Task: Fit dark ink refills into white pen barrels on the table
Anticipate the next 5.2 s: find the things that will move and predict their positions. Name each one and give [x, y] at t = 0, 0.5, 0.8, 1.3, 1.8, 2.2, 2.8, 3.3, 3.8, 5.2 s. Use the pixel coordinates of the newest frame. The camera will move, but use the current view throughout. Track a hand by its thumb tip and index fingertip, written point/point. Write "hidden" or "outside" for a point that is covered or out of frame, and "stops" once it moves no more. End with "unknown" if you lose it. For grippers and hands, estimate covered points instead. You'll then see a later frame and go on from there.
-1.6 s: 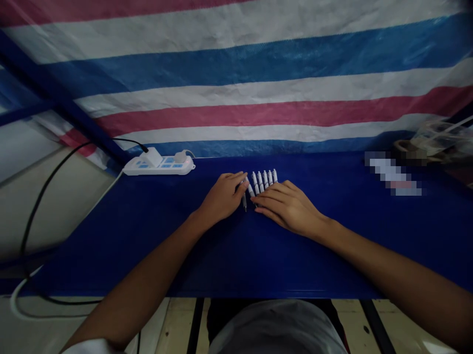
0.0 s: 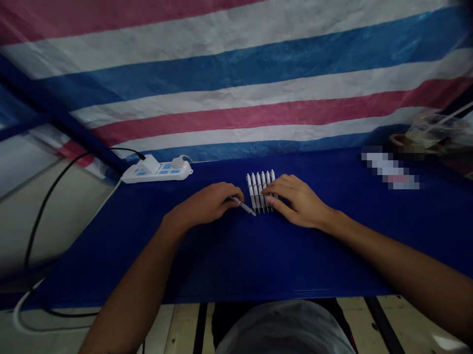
white pen: [242, 206] [262, 200] [268, 201] [264, 192] [263, 191] [258, 185] [246, 189] [252, 193] [233, 188] [247, 198]
dark ink refill: hidden hidden hidden hidden hidden [258, 185] [262, 184] [266, 190] [266, 177] [266, 189]
left hand: [239, 202]/[243, 204] [261, 204]/[256, 207] [260, 203]/[256, 213] [258, 197]/[257, 196] [256, 195]/[256, 200] [249, 190]/[255, 190] [249, 189]/[256, 187] [256, 194]/[264, 188] [245, 184]/[244, 180] [255, 195]/[257, 193]
right hand: [266, 200]/[260, 198] [264, 204]/[271, 216] [266, 207]/[273, 209] [271, 195]/[262, 186] [271, 192]/[261, 190] [279, 179]/[275, 177] [278, 182]/[274, 180] [270, 190]/[268, 193] [281, 174]/[280, 178] [277, 185]/[272, 190]

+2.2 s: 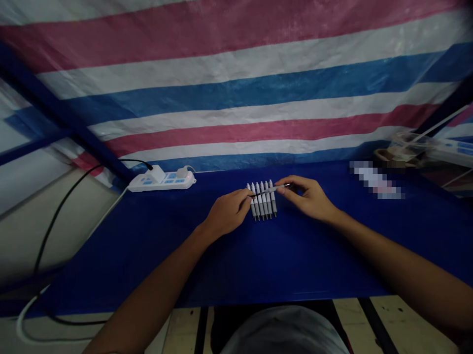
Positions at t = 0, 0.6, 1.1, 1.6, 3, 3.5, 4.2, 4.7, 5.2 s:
white pen: [259, 194] [248, 197] [253, 201] [238, 195] [248, 203] [253, 204] [262, 204] stops
dark ink refill: [258, 194] [261, 193] [265, 199] [264, 187] [264, 198] [262, 202] hidden hidden hidden
left hand: [249, 198]/[255, 199] [249, 197]/[256, 196] [256, 202]/[263, 196] [246, 193]/[245, 189] [255, 203]/[257, 201] [255, 205]/[257, 201] [261, 206]/[261, 202] stops
right hand: [276, 189]/[273, 187] [276, 191]/[272, 190] [269, 198]/[267, 201] [278, 184]/[277, 187] [274, 194]/[270, 199] [273, 204]/[260, 203] [267, 205]/[263, 204] [268, 206]/[266, 206] [269, 204]/[260, 194]

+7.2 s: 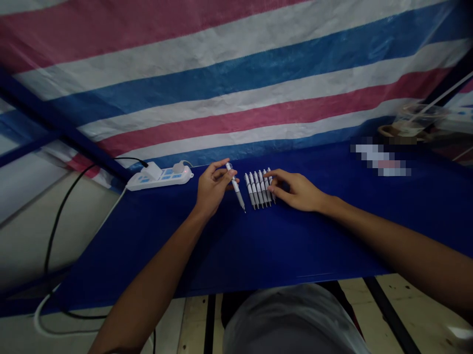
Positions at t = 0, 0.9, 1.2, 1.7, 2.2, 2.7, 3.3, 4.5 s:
white pen: [236, 187] [239, 193] [242, 194] stops
white pen: [251, 192] [251, 192] [251, 192] [259, 178] [262, 196] [261, 189] [260, 189] [242, 185]
left hand: [236, 170]/[229, 159] [240, 183]/[238, 176] [242, 182]/[241, 178] [253, 180]/[253, 177] [259, 202]/[256, 201] [255, 191]/[254, 197] [256, 192]/[256, 194] [245, 185]/[252, 186]
right hand: [267, 188]/[261, 181] [251, 214]/[245, 201] [252, 204]/[244, 197] [273, 175]/[263, 176] [265, 199]/[266, 205] [268, 188]/[260, 186] [267, 189]/[261, 189] [279, 169]/[276, 164]

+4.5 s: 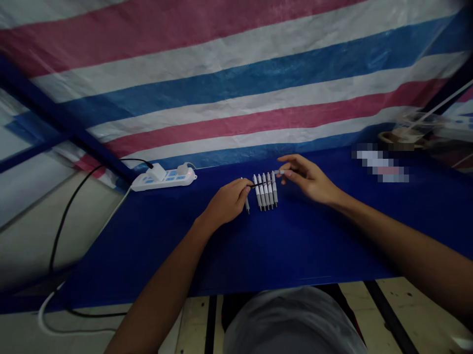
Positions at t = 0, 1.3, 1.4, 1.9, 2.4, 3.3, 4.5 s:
white pen: [246, 187] [240, 186] [241, 186] [250, 191] [248, 187] [265, 193] [262, 194]
left hand: [248, 188]/[254, 189] [246, 187]/[247, 185] [248, 187]/[249, 185] [257, 191]/[260, 188] [254, 189]/[257, 187] [264, 196]/[263, 197] [261, 197]/[261, 196]
right hand: [281, 172]/[279, 168] [277, 171]/[281, 182] [277, 171]/[282, 183] [268, 183]/[274, 197] [273, 187]/[270, 189] [266, 191]/[268, 197] [270, 191]/[262, 183]

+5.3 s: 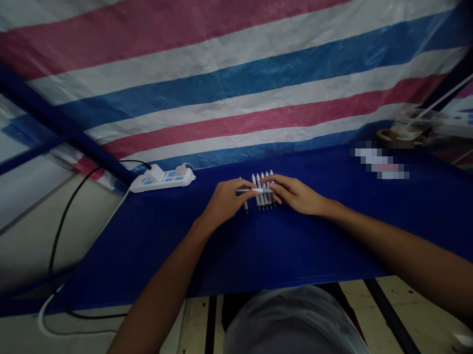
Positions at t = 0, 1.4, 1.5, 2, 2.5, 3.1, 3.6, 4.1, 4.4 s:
left hand: [256, 191]/[256, 189] [236, 184]/[241, 180] [237, 186]/[242, 181] [240, 189]/[245, 184] [240, 186]/[245, 184] [255, 189]/[259, 185] [255, 197]/[255, 206] [257, 196]/[256, 199] [256, 196]/[255, 198]
right hand: [269, 186]/[257, 184] [251, 212]/[245, 200] [250, 213]/[245, 202] [257, 212]/[250, 196] [261, 189]/[253, 187] [265, 183]/[263, 192] [265, 201]/[269, 207] [267, 193]/[260, 188] [267, 191]/[259, 185]

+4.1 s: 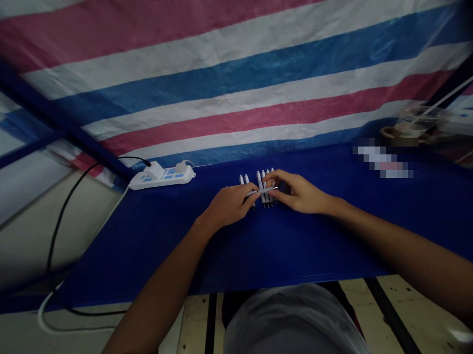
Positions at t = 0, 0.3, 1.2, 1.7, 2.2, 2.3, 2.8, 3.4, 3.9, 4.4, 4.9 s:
white pen: [262, 191] [260, 192] [247, 186] [245, 186] [248, 190] [244, 186] [241, 183] [245, 187] [255, 192] [259, 191] [254, 184]
dark ink refill: hidden hidden [262, 179] [258, 181] [263, 184] [264, 179] [263, 177] [262, 183] [264, 191] [262, 186] [259, 182]
left hand: [258, 194]/[257, 197] [257, 194]/[256, 196] [249, 186]/[253, 188] [247, 185]/[252, 184] [254, 188]/[258, 183] [251, 187]/[252, 181] [246, 183]/[245, 181] [252, 187]/[254, 186] [258, 193]/[259, 193] [260, 194]/[261, 192] [252, 187]/[256, 187]
right hand: [268, 190]/[262, 186] [269, 189]/[260, 182] [275, 172]/[272, 174] [279, 167]/[275, 167] [270, 181]/[269, 185] [272, 177]/[271, 181] [276, 171]/[275, 176] [272, 179]/[266, 179] [268, 195]/[260, 194] [265, 190]/[263, 192] [274, 180]/[269, 178]

